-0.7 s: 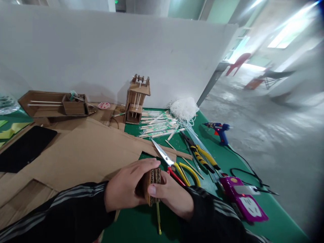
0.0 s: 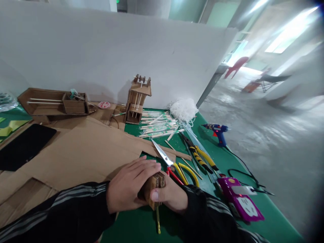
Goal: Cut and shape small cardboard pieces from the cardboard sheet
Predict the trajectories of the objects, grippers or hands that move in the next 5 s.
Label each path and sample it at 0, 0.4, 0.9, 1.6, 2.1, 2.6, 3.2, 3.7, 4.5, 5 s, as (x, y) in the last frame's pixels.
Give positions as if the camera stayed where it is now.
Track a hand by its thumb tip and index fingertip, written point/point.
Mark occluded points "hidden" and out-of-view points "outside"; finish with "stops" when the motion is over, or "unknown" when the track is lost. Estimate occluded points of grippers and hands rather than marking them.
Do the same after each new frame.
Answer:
stack of small cardboard pieces: (154, 188) (163, 186) (159, 186) (156, 181) (152, 182) (152, 182) (151, 181) (150, 186) (160, 162) (165, 157)
large cardboard sheet: (84, 153) (84, 153) (84, 153) (84, 153) (84, 153) (84, 153) (84, 153) (84, 153) (84, 153) (83, 146)
left hand: (152, 195)/(161, 167) (154, 207)/(150, 155) (153, 202)/(157, 167) (155, 201)/(157, 161) (153, 195)/(158, 162) (151, 195)/(156, 163) (151, 193)/(156, 163) (154, 198)/(158, 166) (154, 199)/(147, 150) (140, 179)/(148, 155)
right hand: (150, 198)/(143, 182) (178, 191)/(147, 176) (171, 185)/(143, 178) (164, 174)/(142, 182) (149, 178)/(143, 180) (150, 181)/(142, 174) (146, 179)/(142, 163) (146, 182)/(141, 163) (150, 171)/(157, 150) (156, 163)/(166, 143)

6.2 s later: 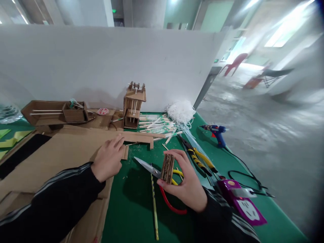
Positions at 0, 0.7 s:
left hand: (118, 159)/(127, 147) (143, 168)/(145, 144)

